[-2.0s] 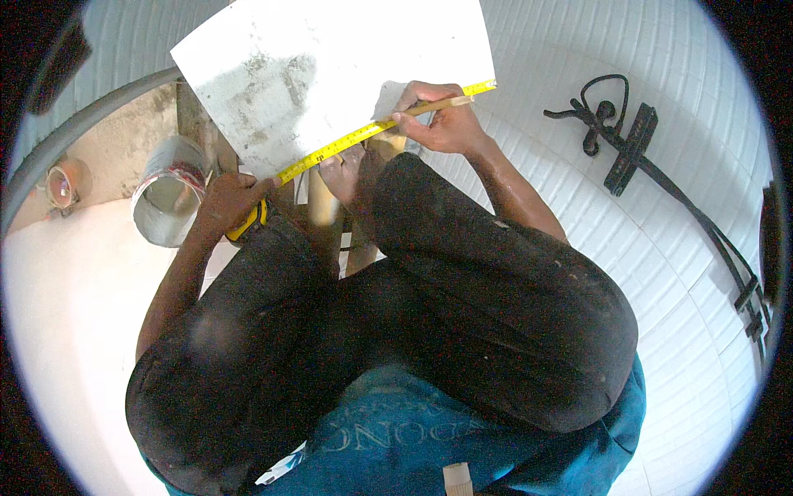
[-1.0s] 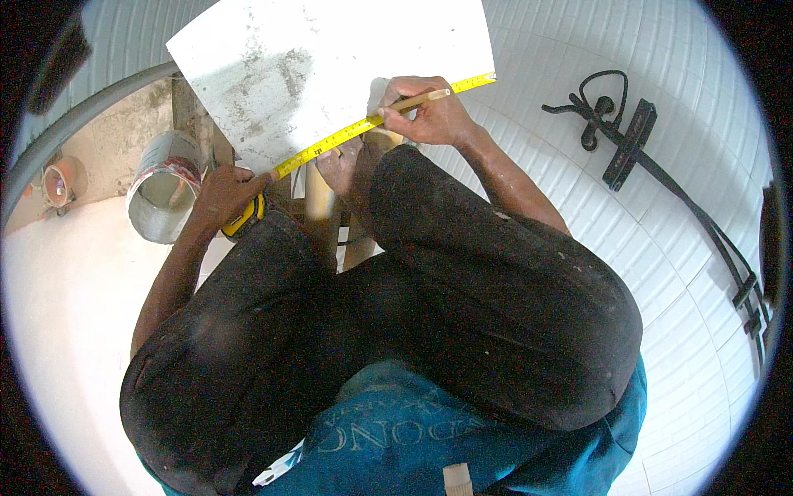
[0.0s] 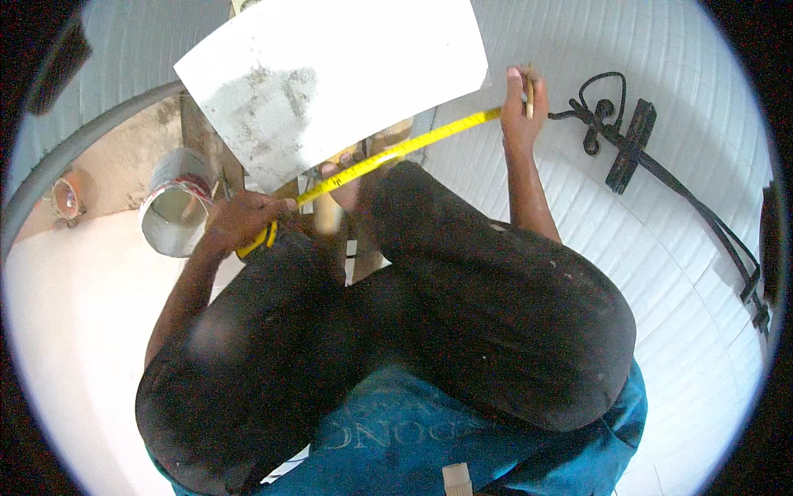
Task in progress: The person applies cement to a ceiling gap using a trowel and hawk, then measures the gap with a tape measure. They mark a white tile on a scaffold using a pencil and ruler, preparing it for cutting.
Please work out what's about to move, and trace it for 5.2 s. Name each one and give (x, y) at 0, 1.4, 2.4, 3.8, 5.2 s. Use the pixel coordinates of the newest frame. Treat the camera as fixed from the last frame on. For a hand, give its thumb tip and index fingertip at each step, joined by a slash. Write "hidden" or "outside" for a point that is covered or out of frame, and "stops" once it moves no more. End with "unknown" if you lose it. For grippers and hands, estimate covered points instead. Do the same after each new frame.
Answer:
yellow and black tape measure: (256, 238) outside hidden hidden hidden
wooden pencil: (529, 94) (551, 5) hidden hidden (389, 148)
left hand: (292, 205)/(277, 220) (199, 69)/(205, 74) (100, 262)/(113, 252) (126, 266)/(133, 257) (278, 10)/outside
right hand: (515, 75)/(512, 73) outside unknown

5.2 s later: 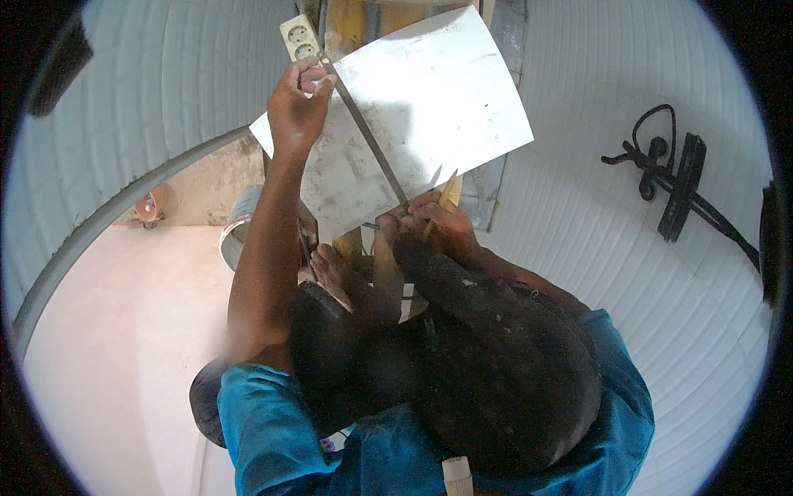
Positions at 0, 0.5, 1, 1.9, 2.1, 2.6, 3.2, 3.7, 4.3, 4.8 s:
wooden pencil: (440, 203) (442, 201) (447, 205) (459, 200) (476, 174) (376, 76) (368, 73) (416, 146) (446, 200) (384, 86)
thin metal ruler strip: (365, 131) (373, 130) (375, 133) (379, 135) (376, 129) (380, 132) stops
left hand: (333, 80)/(314, 65) (342, 84)/(331, 64) (362, 114)/(336, 68) (378, 140)/(337, 69) (379, 140)/(335, 69) (378, 140)/(338, 70) (378, 139)/(340, 66) (372, 132)/(335, 64) (377, 140)/(333, 64) (377, 137)/(339, 63)
right hand: (408, 225)/(417, 216) (412, 213)/(425, 208) (415, 216)/(429, 214) (426, 210)/(434, 204) (453, 164)/(451, 154) (367, 79)/(368, 68) (360, 80)/(361, 65) (407, 147)/(409, 137) (436, 204)/(444, 197) (377, 93)/(390, 86)

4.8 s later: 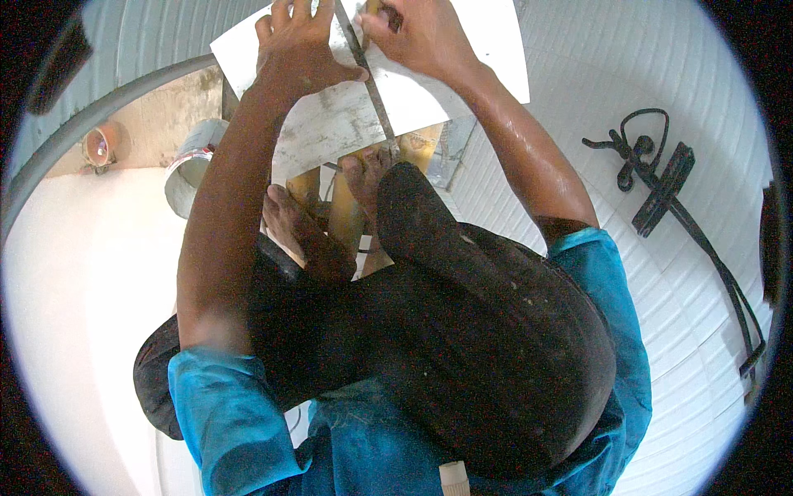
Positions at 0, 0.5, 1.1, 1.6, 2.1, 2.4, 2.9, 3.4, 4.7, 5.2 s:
wooden pencil: (378, 12) (396, 56) (416, 111) (406, 152) outside outside (554, 41) (624, 67) (553, 72) outside
thin metal ruler strip: (364, 69) (367, 72) (366, 73) (355, 55) outside outside hidden hidden hidden hidden
left hand: (356, 69)/outside (355, 73)/outside (356, 69)/outside (343, 37)/outside (292, 11)/outside (277, 8)/outside (456, 143)/(512, 97) (261, 9)/outside (386, 54)/(383, 20) outside
right hand: (369, 18)/(385, 15) outside (404, 114)/(409, 104) (396, 154)/(408, 154) outside/(516, 6) outside (586, 38)/(573, 16) (663, 105)/(663, 84) (547, 92)/(576, 77) outside

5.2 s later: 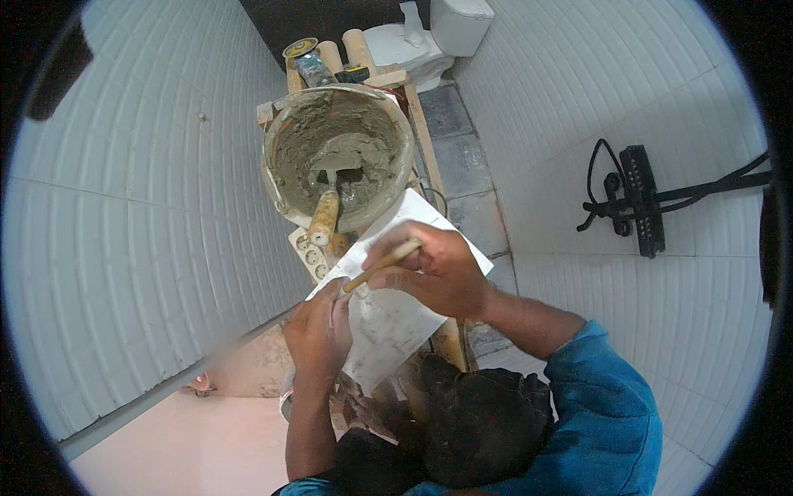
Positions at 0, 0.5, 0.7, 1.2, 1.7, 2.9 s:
wooden pencil: (379, 267) (241, 283) (237, 255) (250, 326) (282, 320) (237, 209)
blue angle grinder: (312, 68) (312, 68) (312, 68) (311, 66) (310, 65) (514, 169)
left hand: (337, 300)/(337, 290) (282, 276)/(279, 278) (281, 246)/(280, 250) (301, 328)/(308, 325) (321, 324)/(325, 322) (289, 214)/(289, 214)
right hand: (385, 270)/(382, 247) (369, 75)/(380, 67) (335, 81)/(356, 64) (313, 116)/(321, 98) (322, 81)/(337, 69) (500, 223)/(522, 204)

